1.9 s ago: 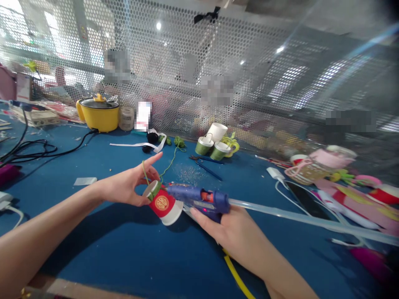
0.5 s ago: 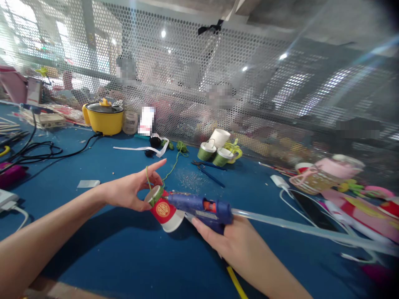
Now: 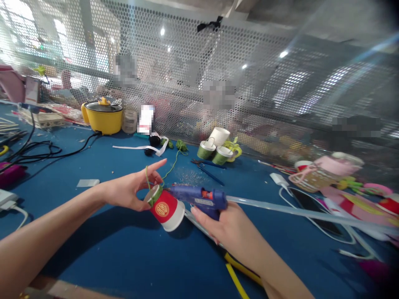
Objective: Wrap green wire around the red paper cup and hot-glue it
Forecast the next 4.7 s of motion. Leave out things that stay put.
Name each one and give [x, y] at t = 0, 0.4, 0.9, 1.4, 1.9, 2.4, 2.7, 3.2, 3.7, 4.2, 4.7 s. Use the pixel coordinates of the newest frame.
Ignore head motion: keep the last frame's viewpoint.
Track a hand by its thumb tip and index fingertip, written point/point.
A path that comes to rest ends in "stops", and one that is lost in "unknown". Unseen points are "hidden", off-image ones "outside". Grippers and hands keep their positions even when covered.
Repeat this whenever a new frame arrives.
red paper cup: [165, 208] [164, 208] [165, 208] [166, 208] [161, 200] [156, 196] [160, 207] [168, 207] [169, 211] [170, 213] [168, 210]
blue hot glue gun: [201, 199] [202, 206] [202, 206] [202, 194] [200, 171] [202, 187] stops
green wire strand: [148, 178] [148, 176] [148, 176] [148, 176] [145, 170] [142, 166] [143, 172] [164, 171] [166, 173] [166, 174] [163, 172]
left hand: [149, 208]/[165, 161] [150, 206]/[165, 158] [150, 207]/[165, 159] [150, 209]/[166, 159] [147, 200]/[159, 153] [143, 194]/[155, 148] [146, 203]/[158, 153] [151, 205]/[162, 152] [151, 209]/[164, 152] [154, 214]/[167, 153] [158, 211]/[164, 162]
right hand: [193, 205]/[192, 219] [193, 212]/[189, 220] [193, 214]/[185, 215] [194, 201]/[197, 213] [196, 174]/[201, 184] [182, 176]/[185, 180] [144, 186]/[147, 193] [164, 176]/[169, 183] [163, 178]/[170, 186] [165, 179]/[173, 189] [166, 182]/[169, 188]

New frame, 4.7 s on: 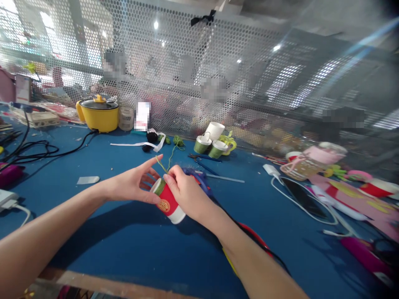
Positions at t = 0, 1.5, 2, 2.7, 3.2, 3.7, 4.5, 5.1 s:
red paper cup: [168, 201] [163, 199] [160, 201] [170, 211] [173, 203] [169, 197] [163, 194] [162, 194]
blue hot glue gun: [199, 179] [199, 179] [199, 179] [199, 179] [199, 179] [200, 177] [194, 188] [192, 192]
green wire strand: [162, 166] [161, 168] [159, 170] [157, 166] [152, 177] [148, 172] [145, 169] [145, 169]
left hand: [159, 202]/[163, 157] [161, 201]/[163, 158] [159, 191]/[162, 162] [163, 206]/[172, 175] [164, 199]/[163, 154] [160, 193]/[160, 149] [154, 191]/[159, 149] [154, 191]/[159, 149]
right hand: [166, 175]/[168, 181] [162, 179]/[163, 183] [158, 180]/[160, 188] [151, 143]/[153, 148] [193, 157]/[194, 164] [202, 185]/[202, 183] [190, 198]/[187, 200] [190, 199]/[186, 202]

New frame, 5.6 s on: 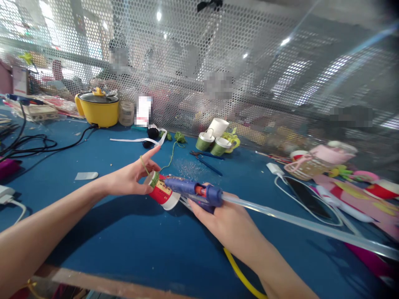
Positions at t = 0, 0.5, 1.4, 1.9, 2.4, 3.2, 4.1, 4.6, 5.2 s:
blue hot glue gun: [196, 192] [193, 196] [197, 192] [195, 194] [192, 198] [196, 192] [195, 186] [193, 180] [198, 168]
left hand: [153, 190]/[160, 146] [152, 190]/[160, 147] [150, 194]/[162, 148] [150, 193]/[161, 148] [150, 194]/[161, 148] [150, 195]/[163, 149] [149, 196]/[163, 150] [149, 196]/[164, 150] [145, 189]/[157, 143]
right hand: [195, 197]/[190, 201] [193, 203]/[195, 211] [195, 197]/[189, 199] [196, 198]/[189, 201] [195, 203]/[187, 206] [195, 196]/[187, 196] [192, 195]/[190, 200] [188, 189]/[185, 190] [198, 168]/[202, 181]

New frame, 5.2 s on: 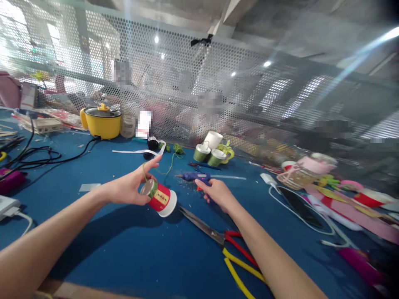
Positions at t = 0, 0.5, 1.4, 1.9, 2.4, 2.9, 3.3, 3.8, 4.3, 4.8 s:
red paper cup: [160, 199] [159, 205] [171, 208] [171, 207] [168, 205] [169, 204] [168, 205] [164, 204] [164, 204] [177, 224]
blue hot glue gun: [197, 179] [203, 187] stops
green wire strand: [145, 173] [146, 173] [165, 169] [167, 170] [166, 170] [168, 170] [167, 171] [174, 169] [174, 168] [161, 174]
left hand: [148, 199]/[159, 155] [148, 201]/[162, 156] [156, 209]/[168, 156] [158, 210]/[167, 162] [162, 202]/[163, 164] [160, 201]/[166, 164] [163, 203]/[166, 167] [161, 198]/[163, 168] [160, 198]/[162, 169] [163, 220]/[178, 182]
right hand: [196, 179]/[201, 191] [143, 185]/[145, 187] [165, 177]/[172, 186] [168, 178]/[171, 186] [167, 182]/[167, 187] [169, 179]/[170, 186] [167, 183]/[167, 188] [164, 184]/[164, 189] [165, 183]/[165, 189] [151, 151]/[151, 155]

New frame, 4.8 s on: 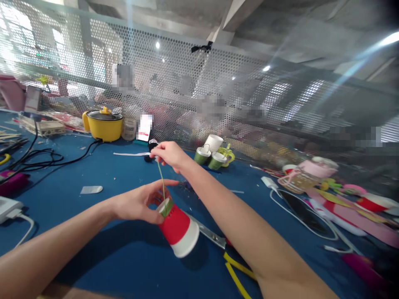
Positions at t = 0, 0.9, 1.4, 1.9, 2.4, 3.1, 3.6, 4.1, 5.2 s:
red paper cup: [177, 228] [170, 203] [167, 197] [164, 197] [164, 198] [166, 200] [164, 201] [166, 201] [167, 200]
blue hot glue gun: [201, 189] [199, 187] [208, 186] [195, 204] [194, 204] [199, 200] [195, 206] [200, 204] [202, 200]
green wire strand: [161, 177] [149, 179] stops
left hand: [163, 223]/[178, 185] [159, 201]/[160, 157] [158, 197]/[156, 155] [156, 196]/[155, 156] [156, 196]/[156, 156] [154, 200]/[160, 157] [154, 200]/[158, 158] [155, 200]/[162, 157] [155, 200]/[162, 157]
right hand: [151, 154]/[152, 158] [197, 188]/[200, 186] [196, 197]/[193, 198] [191, 208]/[192, 215] [191, 209]/[188, 213] [196, 204]/[190, 205] [192, 209]/[193, 216] [195, 208]/[190, 212] [196, 204]/[192, 209]

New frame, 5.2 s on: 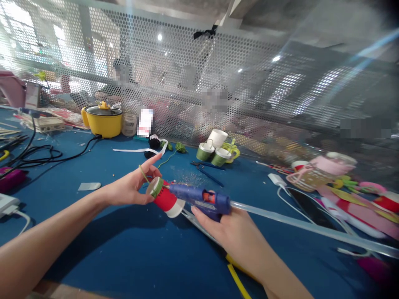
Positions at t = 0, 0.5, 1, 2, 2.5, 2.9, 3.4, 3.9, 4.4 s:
red paper cup: [166, 199] [163, 198] [164, 199] [161, 197] [162, 199] [165, 201] [171, 207] stops
blue hot glue gun: [203, 199] [196, 206] [201, 202] [202, 172] hidden hidden hidden hidden [204, 188]
green wire strand: [145, 174] [144, 174] [143, 174] [143, 174] [144, 174] [152, 171] [165, 172] [165, 173] [168, 171]
left hand: [153, 198]/[161, 153] [153, 197]/[158, 153] [153, 198]/[159, 152] [149, 196]/[156, 153] [151, 199]/[159, 154] [154, 202]/[160, 156] [158, 207]/[165, 157] [159, 208]/[167, 155] [158, 213]/[169, 160]
right hand: [196, 203]/[192, 208] [195, 209]/[187, 212] [196, 207]/[190, 209] [196, 173]/[198, 186] [169, 177]/[170, 179] [156, 175]/[157, 180] [169, 176]/[170, 181] [167, 179]/[169, 184] [169, 181]/[170, 186]

